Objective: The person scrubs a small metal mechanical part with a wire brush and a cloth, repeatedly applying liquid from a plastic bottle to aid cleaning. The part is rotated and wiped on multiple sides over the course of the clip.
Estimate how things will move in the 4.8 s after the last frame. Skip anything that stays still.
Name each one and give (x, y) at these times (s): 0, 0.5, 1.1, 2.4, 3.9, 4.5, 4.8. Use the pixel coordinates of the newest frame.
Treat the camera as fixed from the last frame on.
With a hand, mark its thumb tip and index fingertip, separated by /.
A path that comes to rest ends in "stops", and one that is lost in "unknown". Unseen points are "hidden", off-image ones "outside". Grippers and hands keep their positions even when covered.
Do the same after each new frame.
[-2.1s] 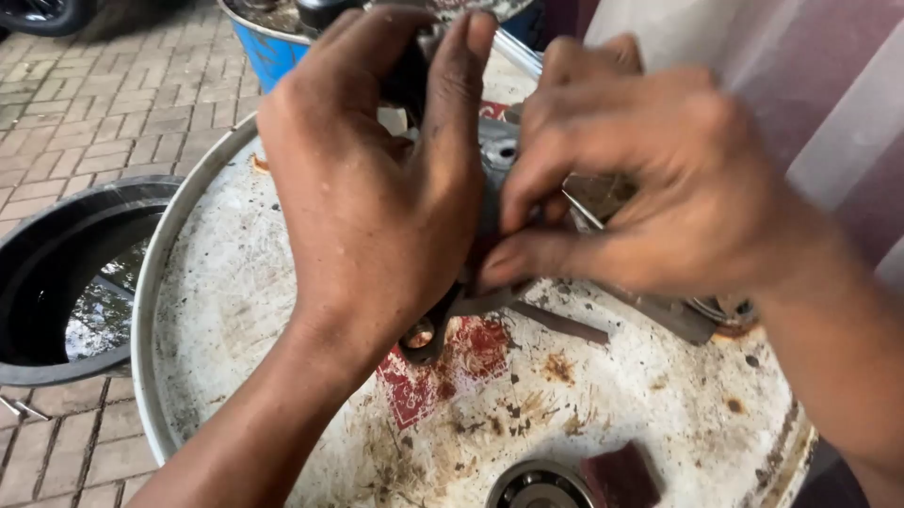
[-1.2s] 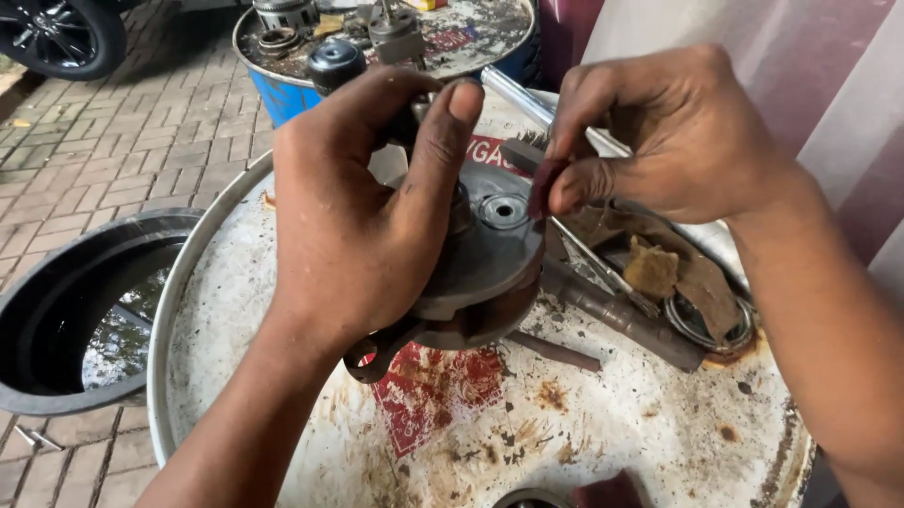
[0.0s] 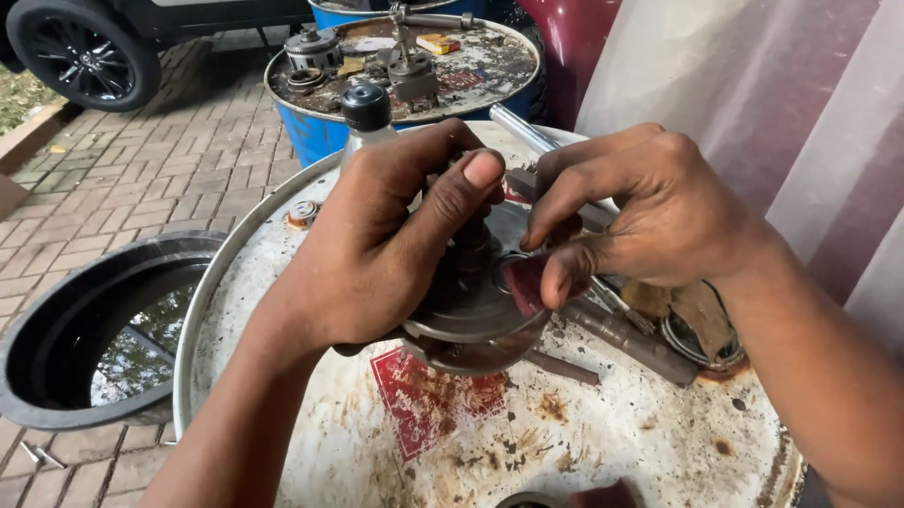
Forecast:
maroon scouring pad: (527, 284) (518, 304) (499, 316) (522, 334) (475, 335) (525, 322) (478, 333)
left hand: (492, 160)/(476, 218) (492, 164)/(484, 218) (492, 168)/(484, 215) (487, 174)/(510, 180) (482, 162)/(501, 172) (495, 170)/(512, 178) (489, 168)/(508, 171)
right hand: (552, 306)/(531, 251) (539, 329)/(522, 273) (511, 352)/(503, 290) (531, 352)/(488, 120) (464, 344)/(467, 121) (528, 346)/(486, 135) (475, 352)/(467, 132)

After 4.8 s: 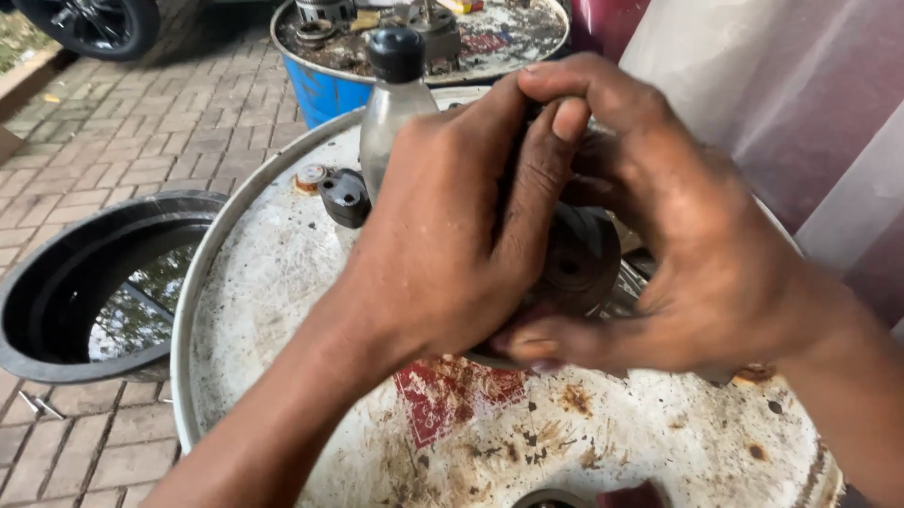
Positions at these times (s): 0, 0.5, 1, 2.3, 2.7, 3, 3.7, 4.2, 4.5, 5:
metal crankshaft with connecting rod: (548, 279) (539, 284) (524, 272) (525, 272) (526, 282) (532, 285) (527, 287) (538, 274) (539, 265) (521, 278)
maroon scouring pad: (528, 325) (600, 295) (505, 321) (563, 298) (566, 291) (582, 302) (576, 296) (514, 313) (533, 294) (534, 299)
left hand: (578, 121)/(581, 131) (579, 120)/(586, 135) (548, 101)/(521, 160) (555, 105)/(547, 144) (562, 114)/(574, 137) (572, 119)/(576, 140) (565, 119)/(574, 131) (560, 117)/(538, 153) (567, 113)/(569, 135) (564, 117)/(553, 153)
right hand: (519, 344)/(534, 79) (593, 323)/(559, 80) (511, 346)/(532, 43) (557, 343)/(543, 65) (565, 344)/(545, 68) (576, 341)/(553, 72) (569, 344)/(538, 70) (480, 348)/(553, 39) (514, 351)/(549, 45) (543, 347)/(559, 61)

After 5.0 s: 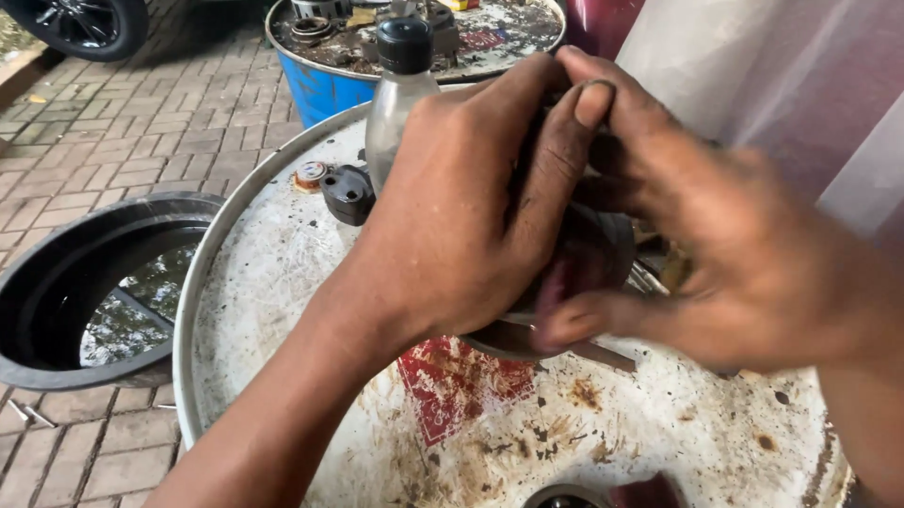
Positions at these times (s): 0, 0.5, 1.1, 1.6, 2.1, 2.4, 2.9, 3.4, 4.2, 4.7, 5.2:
metal crankshaft with connecting rod: (548, 271) (555, 276) (541, 278) (540, 270) (552, 281) (553, 271) (556, 272) (566, 256) (553, 278) (533, 259) (531, 244)
maroon scouring pad: (555, 294) (604, 284) (615, 277) (550, 306) (597, 292) (539, 315) (602, 281) (561, 286) (601, 285) (663, 139) (650, 182)
left hand: (599, 103)/(577, 144) (606, 103)/(591, 141) (594, 114)/(588, 131) (575, 102)/(554, 142) (601, 112)/(581, 137) (587, 111)/(561, 148) (601, 103)/(568, 144) (580, 92)/(573, 126) (601, 105)/(575, 145) (572, 89)/(523, 159) (569, 88)/(523, 147)
right hand: (562, 342)/(583, 49) (589, 336)/(581, 61) (628, 318)/(588, 65) (540, 352)/(570, 60) (597, 341)/(578, 65) (524, 359)/(573, 60) (607, 323)/(572, 62) (509, 341)/(539, 49) (624, 321)/(568, 78) (630, 151)/(652, 102) (650, 223)/(646, 131)

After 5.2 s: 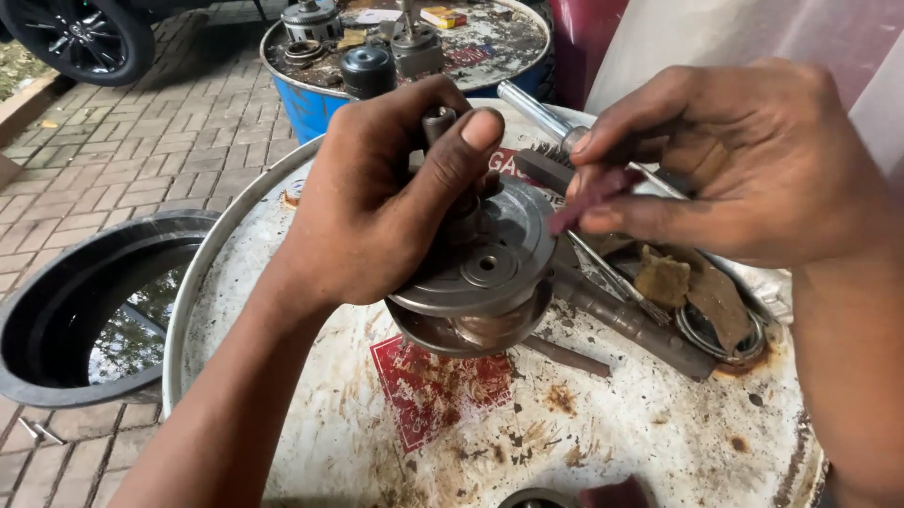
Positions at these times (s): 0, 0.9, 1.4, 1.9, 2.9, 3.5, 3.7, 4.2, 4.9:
metal crankshaft with connecting rod: (473, 261) (465, 268) (464, 279) (465, 276) (484, 279) (487, 276) (488, 276) (484, 273) (483, 270)
maroon scouring pad: (593, 198) (513, 306) (516, 314) (503, 326) (563, 300) (512, 335) (566, 303) (565, 304) (570, 285)
left hand: (495, 119)/(465, 171) (495, 112)/(456, 168) (500, 126)/(455, 178) (493, 127)/(457, 179) (515, 129)/(470, 180) (514, 129)/(475, 179) (511, 124)/(468, 178) (509, 123)/(475, 174) (500, 119)/(473, 172)
right hand: (597, 236)/(585, 151) (502, 334)/(488, 267) (523, 350)/(494, 276) (504, 370)/(477, 170) (574, 327)/(491, 211) (508, 367)/(485, 198) (572, 329)/(491, 198) (562, 325)/(484, 200) (566, 294)/(498, 203)

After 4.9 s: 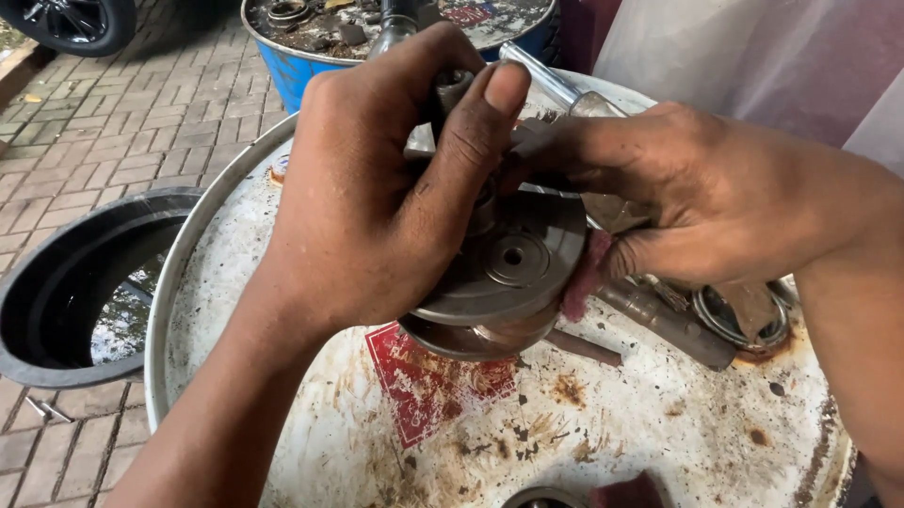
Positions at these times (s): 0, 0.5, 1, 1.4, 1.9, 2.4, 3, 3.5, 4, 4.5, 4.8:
metal crankshaft with connecting rod: (489, 261) (489, 263) (485, 250) (484, 249) (500, 265) (517, 264) (529, 276) (524, 276) (532, 271) (542, 264) (540, 274)
maroon scouring pad: (586, 274) (596, 238) (590, 221) (653, 127) (607, 133) (691, 345) (538, 337) hidden hidden hidden (536, 339)
left hand: (510, 74)/(476, 142) (510, 73)/(471, 145) (501, 55)/(437, 139) (466, 86)/(443, 137) (542, 123)/(475, 152) (548, 119)/(488, 141) (546, 120)/(497, 134) (538, 118)/(495, 136) (540, 116)/(503, 132) (552, 116)/(533, 154) (560, 129)/(516, 157)
right hand: (582, 284)/(505, 179) (575, 238)/(533, 170) (589, 242)/(599, 182) (635, 146)/(698, 136) (620, 137)/(649, 82) (687, 378)/(670, 311) (556, 339)/(549, 324) (588, 305)/(592, 313) (595, 311)/(588, 310) (573, 326)/(562, 322) (574, 349)/(559, 334)

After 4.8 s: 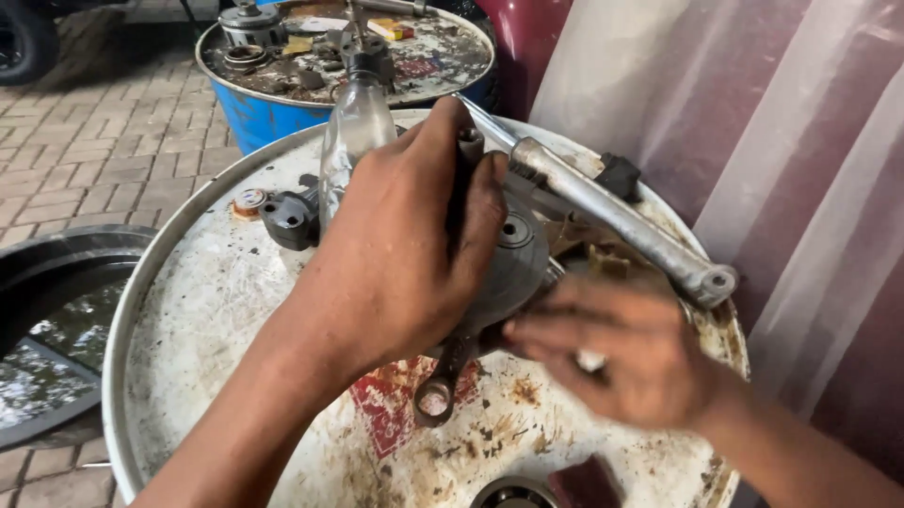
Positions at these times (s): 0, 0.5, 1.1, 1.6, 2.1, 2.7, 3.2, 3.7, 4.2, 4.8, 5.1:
metal crankshaft with connecting rod: (494, 277) (465, 263) (436, 211) (435, 267) (450, 287) (409, 256) (375, 213) (374, 212) (381, 216) (383, 220) (393, 224)
maroon scouring pad: (494, 336) (570, 291) (539, 324) (533, 408) stops
clear plastic bottle with black cap: (356, 138) (356, 138) (356, 138) (356, 138) (356, 138) (433, 34) (654, 198) (627, 203) (631, 230) (668, 189) (697, 192)
left hand: (502, 167)/(470, 188) (483, 164)/(459, 202) (445, 110)/(451, 174) (458, 193)/(488, 220) (499, 229)/(505, 226) (412, 138)/(453, 177) (350, 75)/(361, 142) (341, 70)/(355, 140) (356, 70)/(349, 150) (360, 73)/(344, 152) (379, 83)/(354, 157)
right hand: (525, 345)/(512, 332) (580, 299)/(566, 274) (534, 363)/(518, 321) (465, 139)/(451, 89) (296, 135)/(347, 41) (410, 51)/(437, 2) (708, 309)/(615, 150) (699, 279)/(592, 152) (687, 322)/(593, 183) (746, 245)/(625, 161) (695, 145)/(695, 155)

